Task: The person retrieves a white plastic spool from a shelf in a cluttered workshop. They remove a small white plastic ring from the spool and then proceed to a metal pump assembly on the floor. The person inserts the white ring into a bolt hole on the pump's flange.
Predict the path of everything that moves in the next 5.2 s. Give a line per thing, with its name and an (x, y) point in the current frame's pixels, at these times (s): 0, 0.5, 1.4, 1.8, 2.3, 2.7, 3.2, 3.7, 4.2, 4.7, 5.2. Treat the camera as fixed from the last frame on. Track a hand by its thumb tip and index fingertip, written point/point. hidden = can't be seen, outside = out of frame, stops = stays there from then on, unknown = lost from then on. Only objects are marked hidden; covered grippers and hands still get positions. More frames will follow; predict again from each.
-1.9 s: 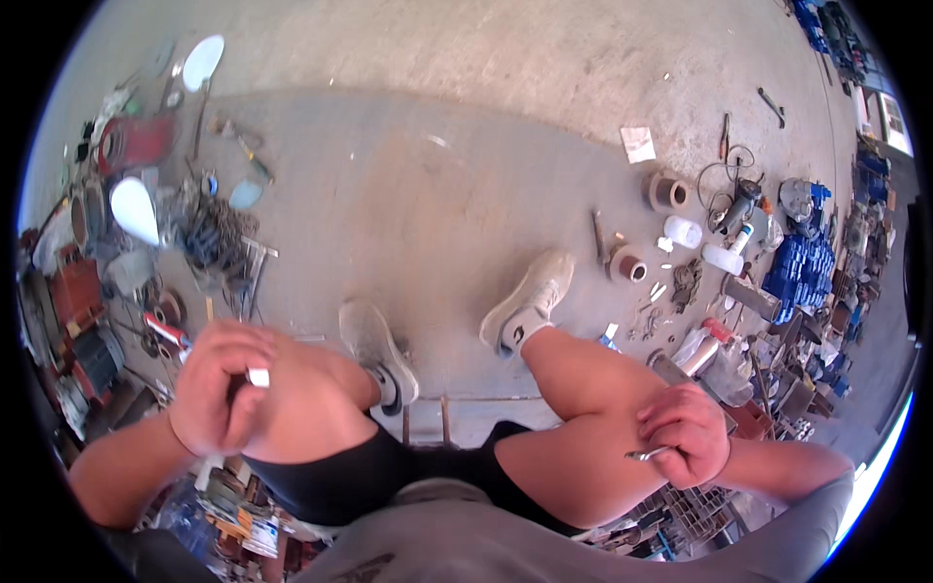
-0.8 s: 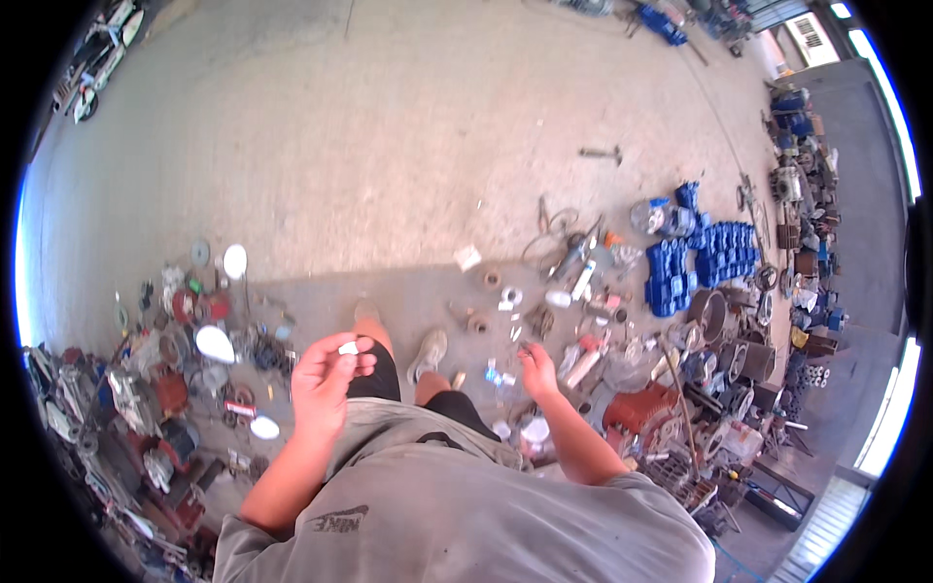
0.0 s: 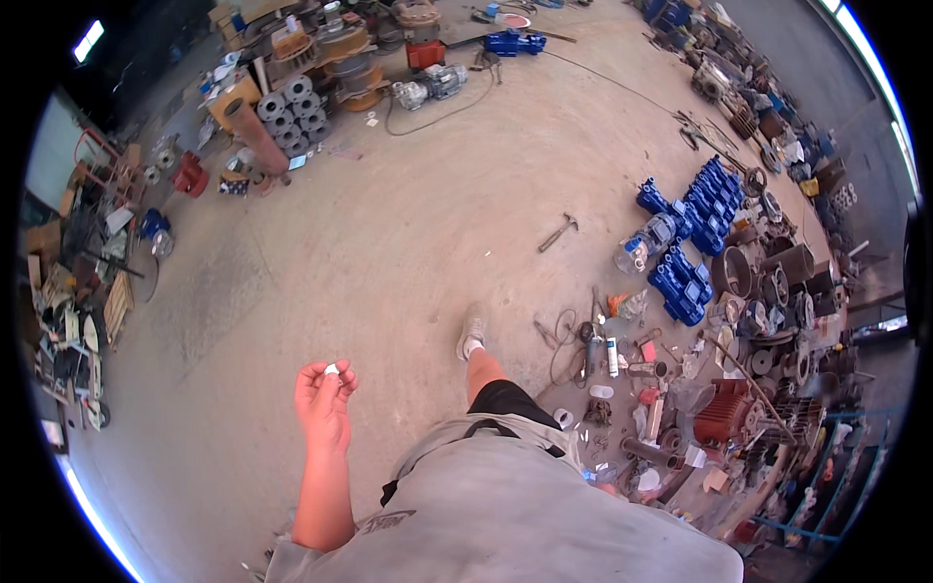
small white-taped threaded plug: (331, 370) (398, 154) (478, 2) outside outside outside outside (402, 21) stops
small steel wrench: (594, 313) (587, 195) outside outside outside outside outside (402, 19) stops
left hand: (328, 377)/(321, 371) (399, 154)/(399, 149) (479, 1)/(479, 5) outside outside outside (422, 7)/(411, 8) (424, 9)/(415, 13) stops
right hand: (587, 485)/(588, 485) (578, 195)/(571, 202) (483, 2)/(479, 2) outside outside outside outside (403, 20)/(400, 21) stops

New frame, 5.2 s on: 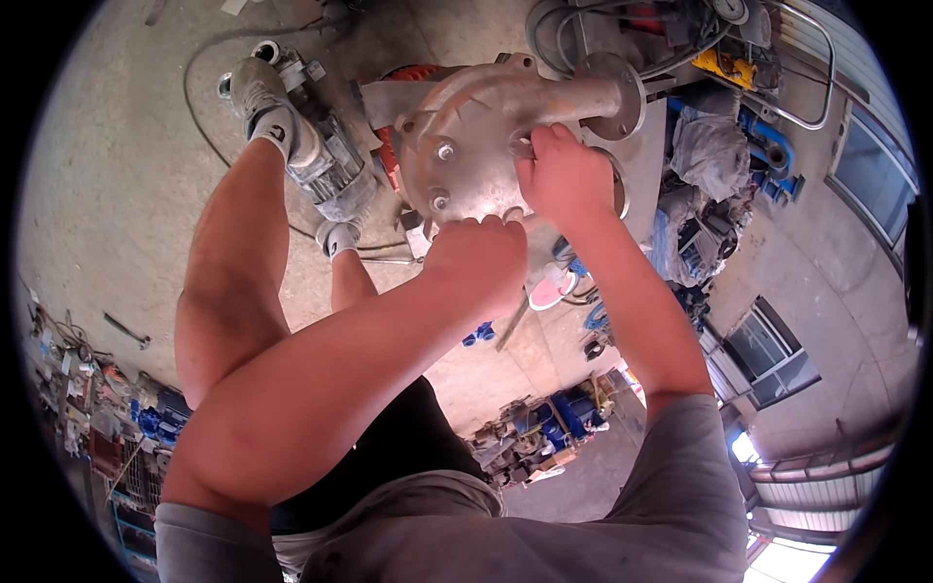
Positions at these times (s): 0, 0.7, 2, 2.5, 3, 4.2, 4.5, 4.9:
small steel wrench: (546, 152) (555, 155) (537, 119) (484, 174) (529, 186) (536, 162) (502, 164) (531, 159)
left hand: (511, 269)/(495, 247) (500, 261)/(496, 225) (438, 117)/(444, 81) (426, 89)/(431, 46) (441, 92)/(433, 52) (430, 172)/(448, 91) (440, 183)/(446, 98) (440, 187)/(440, 102)
right hand: (525, 148)/(542, 156) (546, 154)/(553, 155) (540, 81)/(534, 62) (465, 193)/(469, 167) (533, 218)/(541, 186) (534, 157)/(536, 168) (513, 162)/(480, 161) (536, 159)/(526, 179)

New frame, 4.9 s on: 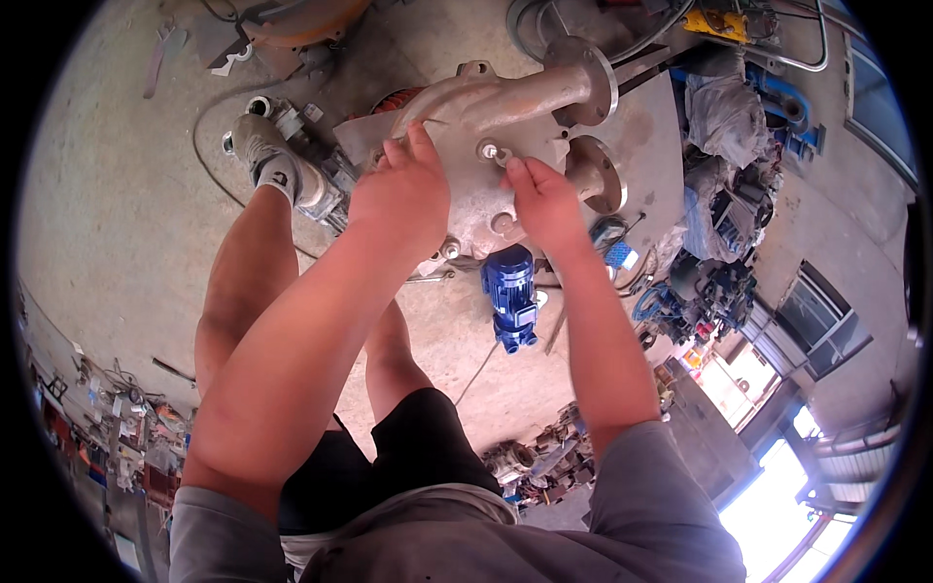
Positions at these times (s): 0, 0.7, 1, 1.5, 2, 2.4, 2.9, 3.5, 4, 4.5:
small steel wrench: (509, 163) (484, 169) (499, 167) (498, 166) (507, 162) (508, 158) (488, 169) (511, 154) (496, 172) (511, 154)
left hand: (422, 207)/(404, 128) (405, 211)/(393, 151) (459, 233)/(463, 182) (461, 264)/(465, 226) (455, 265)/(466, 224) (456, 271)/(456, 232) stops
right hand: (512, 162)/(510, 184) (490, 172)/(458, 180) (507, 161)/(508, 186) (504, 161)/(496, 189) (509, 164)/(510, 184) (508, 160)/(519, 176) (498, 171)/(477, 185) (514, 152)/(523, 166) (504, 175)/(482, 186) (511, 156)/(531, 162)

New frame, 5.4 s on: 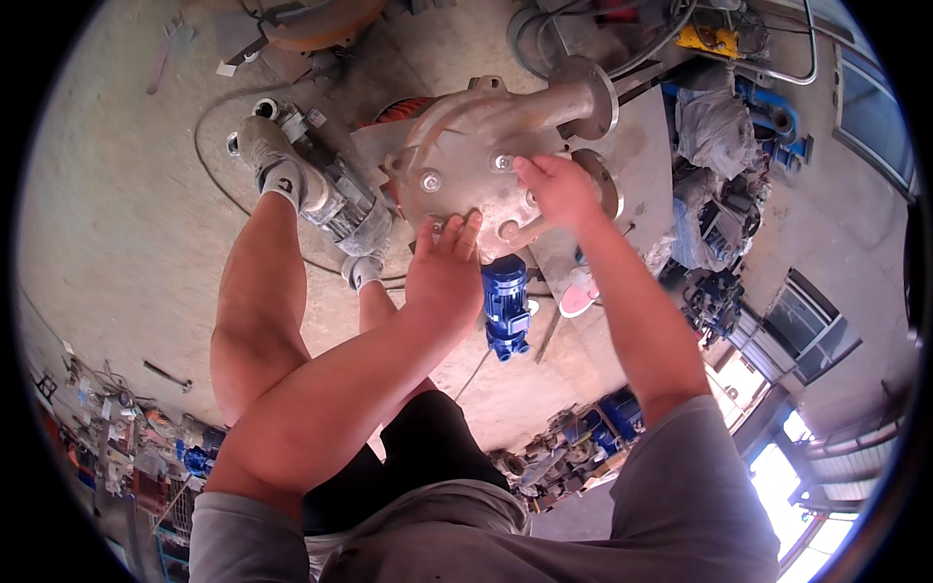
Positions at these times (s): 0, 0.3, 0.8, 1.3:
right hand: (517, 161)/(524, 186) (514, 169)/(503, 196) (507, 164)/(490, 199) (505, 167)/(489, 186)

